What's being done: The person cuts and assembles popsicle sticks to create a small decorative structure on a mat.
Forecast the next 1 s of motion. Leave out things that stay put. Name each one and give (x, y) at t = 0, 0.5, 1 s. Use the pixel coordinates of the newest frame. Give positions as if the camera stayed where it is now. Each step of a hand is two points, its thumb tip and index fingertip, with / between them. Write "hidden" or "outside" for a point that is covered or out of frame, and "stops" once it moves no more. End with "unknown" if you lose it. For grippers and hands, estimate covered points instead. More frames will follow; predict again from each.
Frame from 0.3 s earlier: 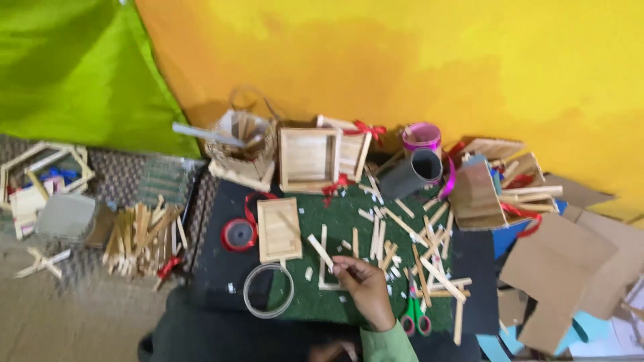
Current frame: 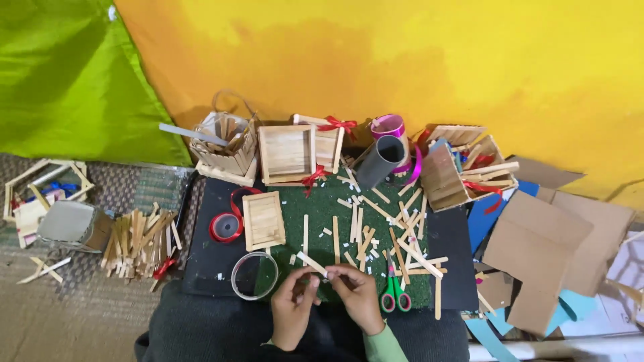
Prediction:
left hand: (316, 286)/(313, 273) (326, 275)/(327, 272) (325, 278)/(324, 278)

